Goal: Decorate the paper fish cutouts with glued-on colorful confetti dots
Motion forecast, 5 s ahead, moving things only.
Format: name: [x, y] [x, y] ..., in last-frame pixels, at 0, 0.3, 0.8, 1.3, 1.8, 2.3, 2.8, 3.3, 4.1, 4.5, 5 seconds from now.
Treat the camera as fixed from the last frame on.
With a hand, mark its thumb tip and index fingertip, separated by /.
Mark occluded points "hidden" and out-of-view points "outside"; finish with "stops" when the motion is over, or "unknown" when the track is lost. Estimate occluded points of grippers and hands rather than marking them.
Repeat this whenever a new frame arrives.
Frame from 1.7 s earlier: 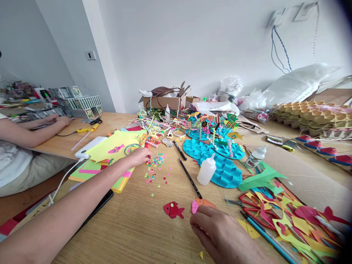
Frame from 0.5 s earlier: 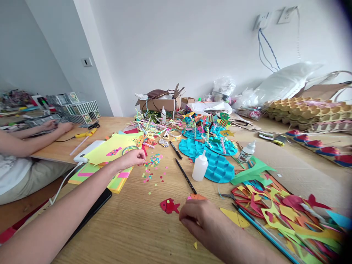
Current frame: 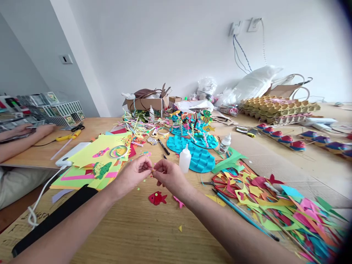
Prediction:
yellow confetti dot: [152, 170] [155, 173] [158, 175] [158, 179] [158, 185] [157, 189] [158, 197] hidden hidden hidden [154, 202]
left hand: [152, 171]/[152, 170] [154, 173]/[155, 172] [157, 175]/[158, 179] [155, 179]/[155, 184] [156, 185]/[156, 190] [157, 189]/[157, 194] [147, 197]/[151, 202] [144, 201]/[152, 204] stops
right hand: [153, 174]/[153, 172] [158, 176]/[157, 176] [162, 177]/[160, 179] [162, 180]/[159, 183] [162, 186]/[160, 190] [162, 189]/[159, 192] [164, 196]/[161, 200] [158, 198]/[157, 201] [157, 197]/[159, 200] [154, 197]/[159, 199] [160, 198]/[158, 200]

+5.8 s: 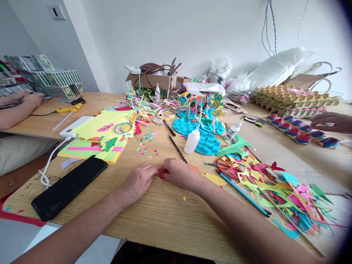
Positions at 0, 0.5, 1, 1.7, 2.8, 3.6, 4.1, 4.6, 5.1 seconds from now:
left hand: [149, 174]/[158, 178] [149, 174]/[157, 178] [149, 175]/[159, 179] [149, 174]/[159, 179] [142, 149]/[145, 151] [140, 144]/[143, 146] stops
right hand: [164, 174]/[161, 177] [164, 174]/[162, 177] [166, 173]/[162, 175] [163, 173]/[160, 176] [185, 177]/[181, 182] [186, 182]/[181, 187] stops

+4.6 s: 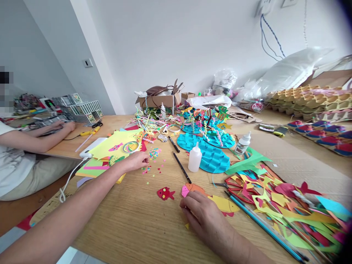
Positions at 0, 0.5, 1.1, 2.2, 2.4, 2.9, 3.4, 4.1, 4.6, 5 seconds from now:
blue confetti dot: hidden hidden hidden hidden hidden hidden [156, 176] [158, 182] [167, 188] [166, 192]
left hand: [146, 163]/[147, 164] [146, 163]/[146, 165] [145, 163]/[147, 164] [147, 166]/[149, 170] [147, 166]/[150, 170] [146, 164]/[146, 168] [157, 179]/[156, 180] [156, 184]/[155, 186] [152, 189]/[155, 193] [153, 195]/[160, 198]
right hand: [186, 206]/[182, 213] [185, 206]/[182, 212] [186, 206]/[182, 212] [185, 207]/[183, 213] [185, 207]/[182, 212] [185, 206]/[183, 211] [177, 193]/[174, 196] [162, 184]/[161, 188] [172, 188]/[169, 192] [168, 190]/[167, 193]

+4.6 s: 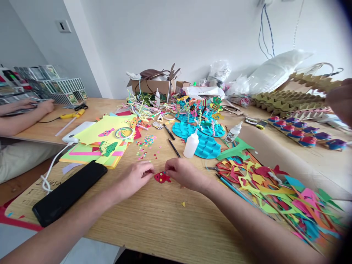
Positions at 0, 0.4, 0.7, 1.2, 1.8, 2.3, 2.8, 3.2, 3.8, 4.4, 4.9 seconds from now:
left hand: [151, 173]/[154, 177] [151, 179]/[157, 181] [150, 179]/[157, 182] [150, 179]/[157, 183] [150, 180]/[158, 182] [149, 179]/[158, 181] [149, 179]/[158, 182] [149, 179]/[158, 182] [149, 179]/[158, 182] [149, 179]/[158, 182] [138, 150]/[141, 152]
right hand: [170, 172]/[166, 176] [166, 174]/[164, 177] [166, 174]/[165, 177] [166, 175]/[165, 176] [166, 171]/[166, 174] [165, 174]/[164, 179] [166, 175]/[165, 178] [165, 175]/[163, 179] [167, 172]/[164, 175] [175, 171]/[172, 177] [179, 187]/[175, 193]

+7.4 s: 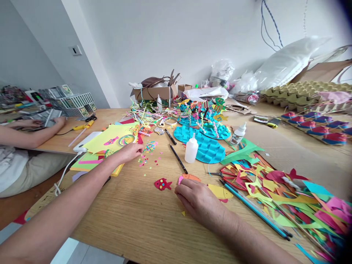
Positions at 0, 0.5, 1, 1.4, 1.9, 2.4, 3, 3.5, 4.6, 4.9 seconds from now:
left hand: [140, 153]/[140, 156] [138, 158]/[141, 162] [141, 164]/[143, 167] [143, 163]/[144, 167] [140, 162]/[142, 165] [146, 161]/[146, 164] [144, 160]/[143, 162] [143, 163]/[142, 165] [145, 163]/[145, 160] [146, 166]/[149, 159]
right hand: [179, 193]/[178, 199] [179, 193]/[178, 199] [179, 193]/[177, 200] [179, 194]/[178, 201] [179, 195]/[178, 201] [179, 194]/[177, 201] [180, 194]/[178, 201] [164, 182]/[160, 185] [158, 168]/[155, 171] [150, 165]/[150, 168]

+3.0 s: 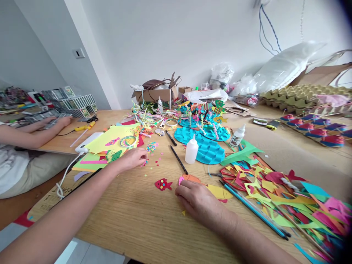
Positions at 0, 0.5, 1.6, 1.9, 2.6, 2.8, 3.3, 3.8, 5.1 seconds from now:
light green confetti dot: hidden [145, 161] [146, 160] [148, 164] [151, 168] [151, 168] [151, 167] hidden hidden
left hand: [145, 160]/[144, 163] [144, 163]/[143, 165] [146, 163]/[147, 160] [147, 166]/[150, 159] [150, 171]/[152, 166] [150, 171]/[152, 166] [150, 171]/[151, 164] [135, 155]/[138, 157] [147, 148]/[147, 146]
right hand: [180, 194]/[178, 201] [165, 181]/[160, 184] [159, 168]/[156, 171] [151, 165]/[151, 168] [154, 169]/[153, 172] [154, 169]/[154, 172] [154, 169]/[153, 172] [152, 175]/[150, 179] [152, 175]/[152, 180]

